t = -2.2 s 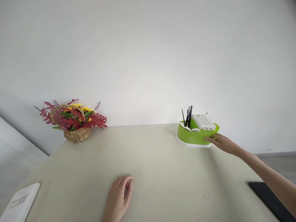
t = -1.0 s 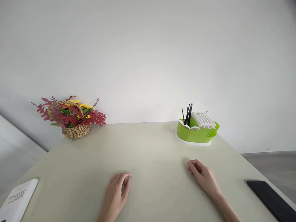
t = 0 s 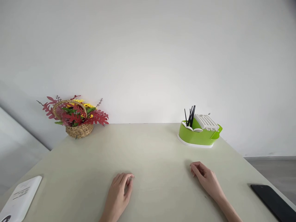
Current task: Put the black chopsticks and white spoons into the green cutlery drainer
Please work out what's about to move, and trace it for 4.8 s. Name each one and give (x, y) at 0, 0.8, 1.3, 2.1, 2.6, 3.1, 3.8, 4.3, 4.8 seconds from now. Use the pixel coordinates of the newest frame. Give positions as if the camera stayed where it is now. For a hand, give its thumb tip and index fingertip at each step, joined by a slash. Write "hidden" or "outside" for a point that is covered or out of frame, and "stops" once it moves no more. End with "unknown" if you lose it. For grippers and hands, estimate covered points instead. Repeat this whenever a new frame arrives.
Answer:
green cutlery drainer: (199, 133) (199, 133) (199, 133) (198, 136) (172, 160) (166, 177) stops
bunch of black chopsticks: (191, 117) (191, 117) (191, 117) (191, 117) (191, 117) (149, 156) (103, 152) (83, 192) (81, 200)
left hand: (133, 181)/(134, 180) (133, 182)/(134, 181) (132, 182)/(134, 181) (132, 182)/(134, 181) (133, 175)/(133, 174) (160, 143)/(152, 145) (91, 120)/(92, 129) (105, 156)/(104, 158) (101, 152)/(105, 149)
right hand: (192, 165)/(191, 170) (192, 165)/(191, 168) (211, 143)/(221, 133) (201, 149)/(204, 145) (183, 178)/(182, 170) (192, 203)/(187, 190) (199, 191)/(197, 188) (197, 195)/(196, 192) (197, 196)/(196, 193)

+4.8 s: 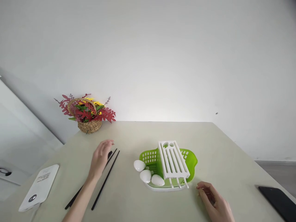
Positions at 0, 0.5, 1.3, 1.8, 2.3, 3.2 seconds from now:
bunch of white spoons: (146, 175) (150, 178) (143, 146) (104, 172) (119, 175) (123, 174)
left hand: (110, 145)/(113, 143) (163, 192)/(158, 174) (131, 127)/(135, 135) (118, 144)/(109, 153) (127, 151)/(121, 160) (199, 180)/(194, 153)

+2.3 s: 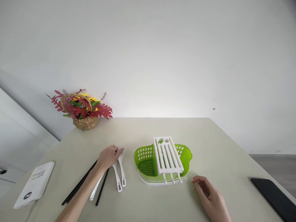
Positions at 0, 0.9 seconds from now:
left hand: (124, 148)/(118, 157) (195, 175)/(190, 148)

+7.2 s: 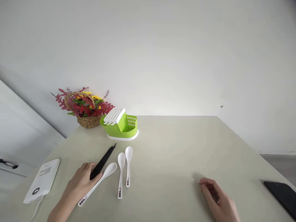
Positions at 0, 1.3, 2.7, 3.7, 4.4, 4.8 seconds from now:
bunch of black chopsticks: (98, 168) hidden (156, 180) stops
bunch of white spoons: (119, 171) (119, 171) (118, 172) (128, 156) (189, 169) (195, 172)
right hand: (203, 186)/(201, 184) (202, 186)/(201, 184) (203, 187)/(201, 184) (203, 187)/(201, 183) (209, 183)/(207, 182) (207, 184)/(205, 182)

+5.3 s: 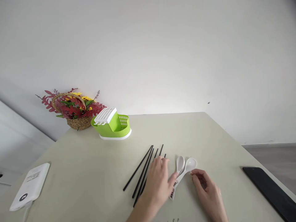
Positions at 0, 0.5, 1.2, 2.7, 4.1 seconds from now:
left hand: (174, 172)/(169, 164) (110, 171)/(108, 173) (106, 131)/(98, 122) (149, 143)/(150, 137) (125, 169)/(123, 174)

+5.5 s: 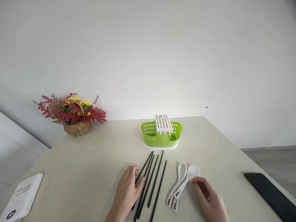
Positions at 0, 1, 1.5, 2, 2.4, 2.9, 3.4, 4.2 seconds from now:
pair of black chopsticks: (143, 174) (143, 187) (145, 197) (124, 159) (146, 115) (152, 120) stops
left hand: (141, 177)/(140, 174) (149, 188)/(149, 188) (140, 187)/(144, 184) (128, 157)/(127, 158) (147, 112)/(146, 113) (155, 117)/(153, 119) (145, 116)/(143, 114) (148, 185)/(146, 182)

